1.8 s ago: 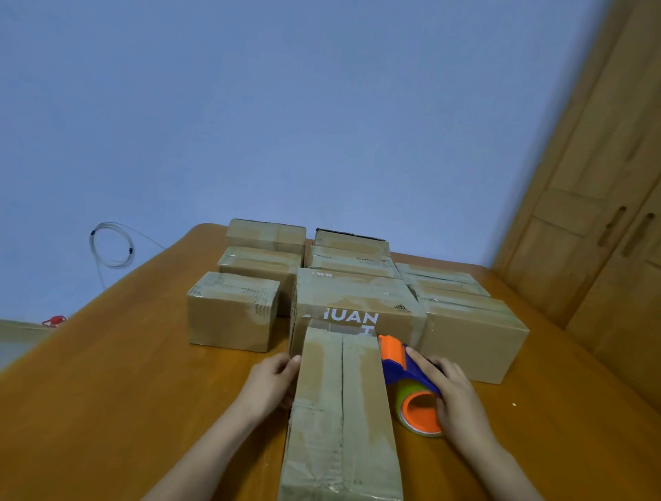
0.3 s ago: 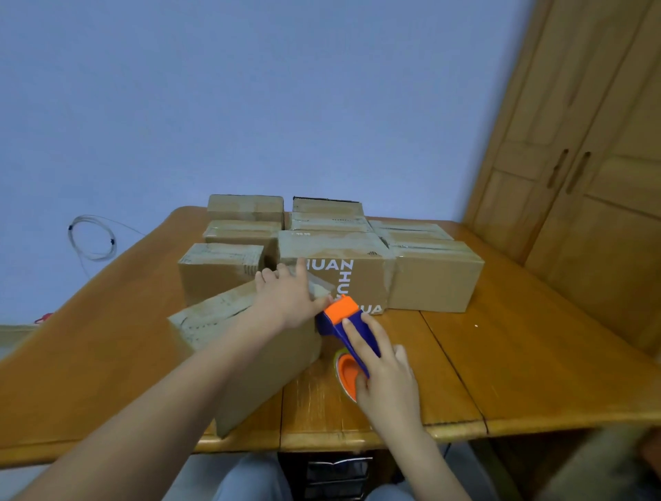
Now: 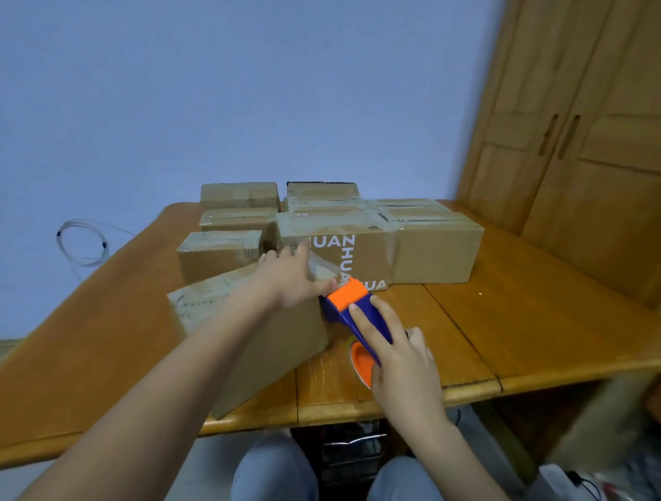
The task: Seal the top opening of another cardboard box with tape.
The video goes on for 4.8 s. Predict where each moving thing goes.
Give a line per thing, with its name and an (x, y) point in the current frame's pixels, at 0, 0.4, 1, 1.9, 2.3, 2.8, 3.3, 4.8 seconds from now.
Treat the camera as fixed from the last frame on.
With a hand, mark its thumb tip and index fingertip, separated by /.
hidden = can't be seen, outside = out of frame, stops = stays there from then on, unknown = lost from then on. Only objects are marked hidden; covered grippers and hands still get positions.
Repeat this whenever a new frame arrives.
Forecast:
brown cardboard box: (258, 331) (265, 330) (262, 326) (259, 326) (253, 324) (255, 323) (257, 327) (243, 324)
blue and orange tape dispenser: (357, 329) (365, 346) (363, 360) (361, 363) (367, 355) (368, 338) (421, 344) (418, 315)
left hand: (338, 279)/(306, 235) (344, 283)/(313, 233) (344, 284)/(319, 233) (338, 300)/(319, 234) (332, 306)/(318, 236) (333, 304)/(315, 237) (334, 306)/(312, 235) (307, 272)/(316, 254)
right hand: (368, 382)/(356, 307) (371, 406)/(366, 325) (361, 401)/(354, 316) (371, 357)/(341, 310) (365, 326)/(328, 309) (351, 311)/(335, 303) (425, 325)/(371, 321) (339, 317)/(321, 283)

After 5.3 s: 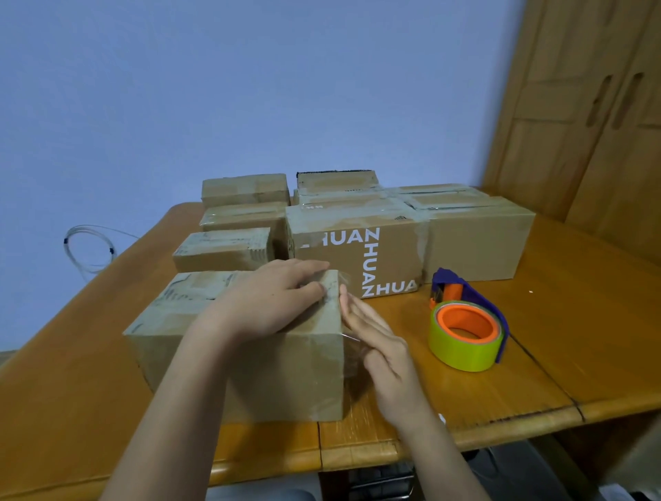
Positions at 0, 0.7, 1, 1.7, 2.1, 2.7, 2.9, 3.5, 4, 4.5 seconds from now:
right hand: (362, 340)/(337, 295) (339, 277)/(336, 268) (340, 278)/(339, 284) (350, 299)/(340, 278) (364, 316)/(340, 285) (380, 330)/(369, 287) (352, 345)/(340, 329) (341, 331)/(339, 338) (328, 346)/(341, 291) (356, 348)/(341, 344)

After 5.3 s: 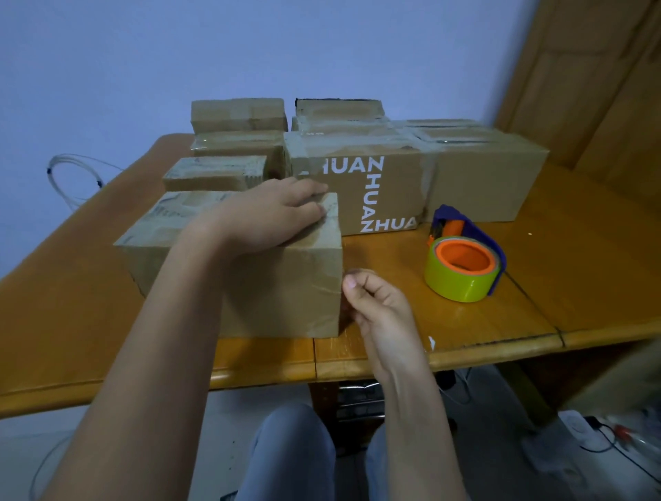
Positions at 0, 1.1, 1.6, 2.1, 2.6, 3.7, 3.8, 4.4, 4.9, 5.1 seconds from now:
brown cardboard box: (243, 267) (241, 264) (243, 266) (243, 266) (244, 265) (232, 291) (234, 291) (380, 114) outside outside
left hand: (326, 200)/(332, 181) (326, 202)/(332, 182) (326, 200)/(331, 180) (326, 201)/(331, 181) (325, 200)/(331, 180) (232, 289)/(228, 191) (228, 296)/(226, 190) (387, 95)/outside outside outside
right hand: (341, 281)/(331, 288) (316, 292)/(332, 266) (316, 293)/(329, 271) (315, 307)/(330, 270) (313, 301)/(331, 270) (258, 282)/(266, 189) (262, 281)/(267, 189) (410, 103)/outside outside outside

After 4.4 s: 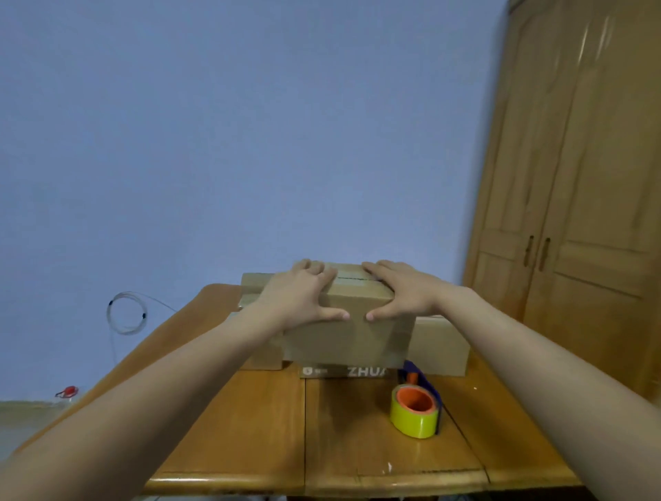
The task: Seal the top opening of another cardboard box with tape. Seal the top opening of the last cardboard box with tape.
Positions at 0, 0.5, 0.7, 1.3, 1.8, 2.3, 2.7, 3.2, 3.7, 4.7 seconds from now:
brown cardboard box: (349, 318) (397, 234) (403, 229) (407, 237) (407, 261) (401, 280) (396, 286) stops
brown cardboard box: (338, 283) (338, 283) (338, 283) (338, 283) (338, 283) (338, 283) (338, 283) (338, 283) (341, 283) (348, 239)
left hand: (350, 314)/(336, 268) (400, 229)/(382, 203) (409, 227)/(392, 202) (408, 236)/(404, 210) (404, 261)/(399, 244) (396, 286)/(390, 275) (399, 287)/(386, 292) (360, 271)/(357, 262) (343, 289)/(342, 280) (343, 260)/(347, 235)
right hand: (362, 315)/(361, 261) (407, 234)/(403, 200) (406, 232)/(408, 201) (412, 237)/(413, 214) (412, 263)/(412, 243) (407, 288)/(403, 271) (398, 288)/(399, 286) (365, 274)/(366, 264) (343, 284)/(345, 279) (361, 256)/(363, 232)

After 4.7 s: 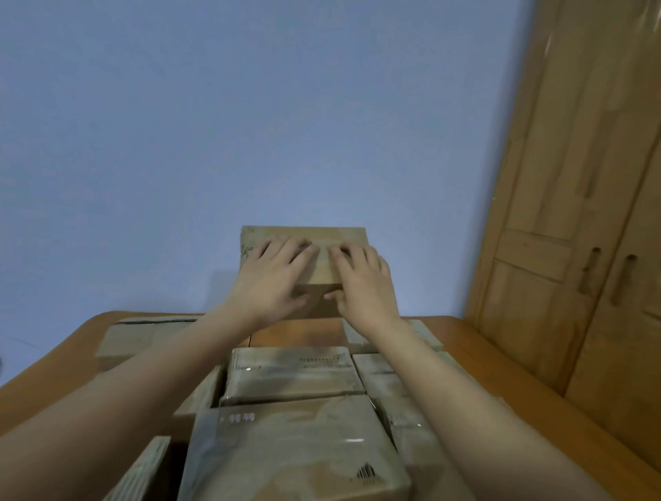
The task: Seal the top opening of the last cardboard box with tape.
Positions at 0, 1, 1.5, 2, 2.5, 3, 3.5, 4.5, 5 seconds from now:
brown cardboard box: (305, 269) hidden outside outside outside outside stops

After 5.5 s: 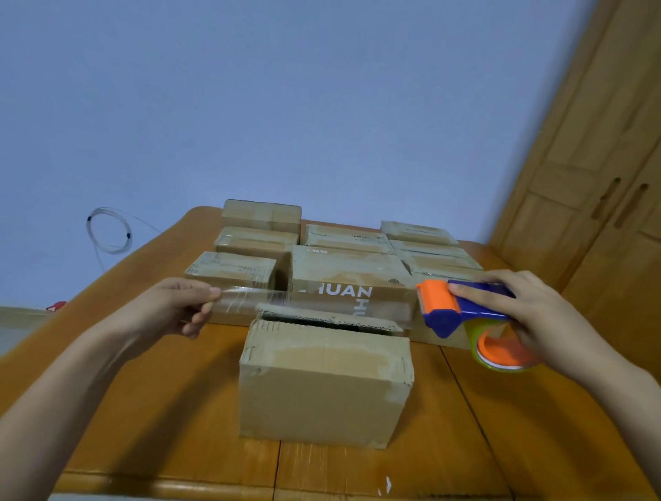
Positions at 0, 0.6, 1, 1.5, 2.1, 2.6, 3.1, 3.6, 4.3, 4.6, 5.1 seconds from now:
blue and orange tape dispenser: (478, 322) (472, 329) (467, 336) (458, 352) (457, 359) (456, 359) (409, 380) (412, 399) (409, 413) (414, 402) (409, 391)
brown cardboard box: (325, 376) (325, 376) (325, 376) (325, 376) (325, 376) (325, 376) (275, 379) stops
left hand: (228, 303)/(205, 319) (224, 294)/(197, 314) (218, 296)/(195, 319) (217, 305)/(195, 329) (253, 351)/(254, 374) (236, 336)/(232, 360) (346, 334)/(346, 300) (348, 342)/(349, 311) stops
right hand: (493, 325)/(452, 279) (485, 329)/(445, 287) (484, 338)/(439, 294) (485, 364)/(429, 311) (489, 372)/(432, 314) (486, 375)/(431, 317) (435, 399)/(396, 334) (436, 434)/(404, 351) (422, 425)/(378, 367) (414, 386)/(367, 356) (414, 371)/(362, 349)

